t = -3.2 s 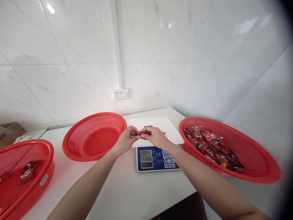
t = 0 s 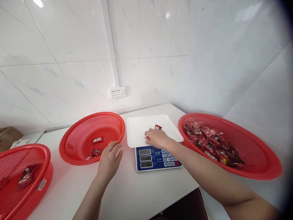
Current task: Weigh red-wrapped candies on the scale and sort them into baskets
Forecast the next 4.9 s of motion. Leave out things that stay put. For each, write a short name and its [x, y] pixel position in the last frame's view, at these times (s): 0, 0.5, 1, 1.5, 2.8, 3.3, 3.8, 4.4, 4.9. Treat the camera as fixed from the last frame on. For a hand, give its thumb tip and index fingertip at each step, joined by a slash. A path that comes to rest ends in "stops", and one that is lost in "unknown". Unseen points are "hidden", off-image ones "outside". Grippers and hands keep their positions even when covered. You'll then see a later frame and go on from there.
red candy with white emblem: hidden hidden hidden hidden hidden hidden hidden [168, 128] [144, 128]
left hand: [121, 150]/[122, 145] [123, 150]/[123, 146] [124, 152]/[124, 147] [116, 151]/[119, 147] [142, 155]/[142, 150] [141, 156]/[141, 151] [142, 157]/[142, 152] [168, 136]/[164, 128] [147, 131]/[146, 129]
right hand: [147, 140]/[147, 138] [137, 127]/[134, 117] [157, 133]/[153, 129] [139, 136]/[133, 125] [200, 143]/[192, 135] [192, 148]/[187, 137] [202, 135]/[199, 131] [164, 138]/[161, 133] [147, 134]/[145, 133]

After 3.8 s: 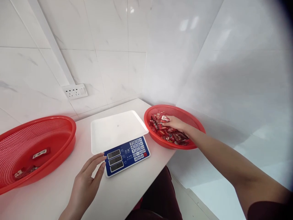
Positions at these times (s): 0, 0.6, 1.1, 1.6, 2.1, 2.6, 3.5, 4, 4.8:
red candy with white emblem: hidden [128, 127] [103, 132] [121, 128] [122, 131] stops
red candy with white label: hidden hidden hidden [108, 139] [130, 143] [132, 139] [129, 140] stops
left hand: [105, 164]/[106, 159] [126, 136]/[125, 127] [107, 134]/[108, 132] [99, 135]/[98, 131] [121, 141]/[118, 134] [115, 142]/[111, 135] stops
right hand: [161, 125]/[160, 121] [124, 138]/[122, 133] [106, 139]/[106, 137] [123, 128]/[121, 126] [128, 145]/[124, 143] [131, 139]/[126, 137] [129, 140]/[124, 137] [128, 141]/[124, 137] [128, 140]/[123, 134]

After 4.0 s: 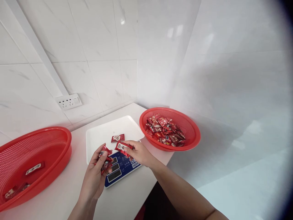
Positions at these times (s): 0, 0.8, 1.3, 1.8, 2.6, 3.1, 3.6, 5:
red candy with white label: [124, 148] [123, 147] [118, 128] stops
red and black candy: [105, 152] [105, 151] [102, 153] [113, 158] [112, 155] stops
left hand: [108, 151]/[105, 144] [107, 150]/[105, 143] [104, 152]/[104, 150] [119, 158]/[116, 152] [111, 156]/[112, 158] [111, 156]/[112, 157] [110, 156]/[110, 160] [109, 156]/[109, 162]
right hand: [123, 148]/[119, 144] [123, 146]/[118, 141] [120, 133]/[119, 126] [118, 153]/[115, 155] [120, 150]/[117, 152] [116, 152]/[117, 153] [119, 150]/[120, 153] [117, 153]/[120, 156]

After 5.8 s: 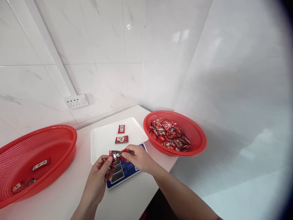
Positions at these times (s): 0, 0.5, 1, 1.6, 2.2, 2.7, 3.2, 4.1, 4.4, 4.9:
red and black candy: [118, 156] [124, 137] [114, 135] stops
red candy with yellow label: hidden [102, 160] [108, 163] [117, 147] [114, 148] stops
red candy with dark print: hidden hidden hidden [104, 173] [112, 161] [115, 163] stops
left hand: [112, 156]/[112, 162] [105, 163]/[104, 157] [115, 163]/[112, 163] [109, 164]/[105, 158] [114, 162]/[113, 152] [113, 162]/[115, 164] [115, 162]/[118, 172] [113, 162]/[117, 172] [112, 161]/[116, 168] [110, 160]/[111, 170]
right hand: [122, 153]/[126, 158] [128, 137]/[127, 141] [115, 161]/[113, 159] [122, 148]/[118, 140] [116, 161]/[119, 161] [117, 157]/[120, 159] [118, 157]/[124, 162] stops

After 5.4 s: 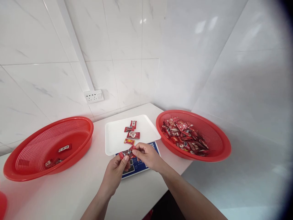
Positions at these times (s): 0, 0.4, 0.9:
red candy with dark print: [128, 154] [125, 152] [133, 145]
left hand: [129, 154]/[129, 165] [124, 152]/[126, 160] [123, 152]/[127, 160]
right hand: [132, 150]/[134, 154] [132, 158]/[128, 143] [136, 146]/[134, 141]

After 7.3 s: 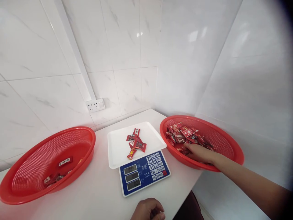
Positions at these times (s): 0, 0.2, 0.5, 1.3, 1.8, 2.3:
red candy with white pattern: hidden hidden hidden [153, 133] [145, 140] [144, 140]

